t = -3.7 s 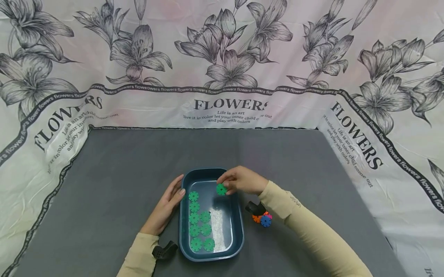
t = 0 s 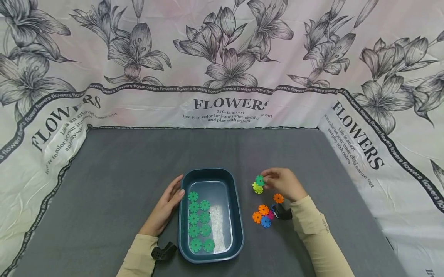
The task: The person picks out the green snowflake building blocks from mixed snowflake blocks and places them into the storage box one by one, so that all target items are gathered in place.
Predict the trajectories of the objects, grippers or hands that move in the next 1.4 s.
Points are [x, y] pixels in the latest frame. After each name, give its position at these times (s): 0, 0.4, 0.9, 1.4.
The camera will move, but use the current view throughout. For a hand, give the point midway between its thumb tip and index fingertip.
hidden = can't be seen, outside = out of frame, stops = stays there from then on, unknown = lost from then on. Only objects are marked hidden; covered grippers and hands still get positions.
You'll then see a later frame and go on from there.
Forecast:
green snowflake block: [260, 181] [228, 177] [204, 192] hidden
right hand: [265, 178] [234, 174] [209, 187] unknown

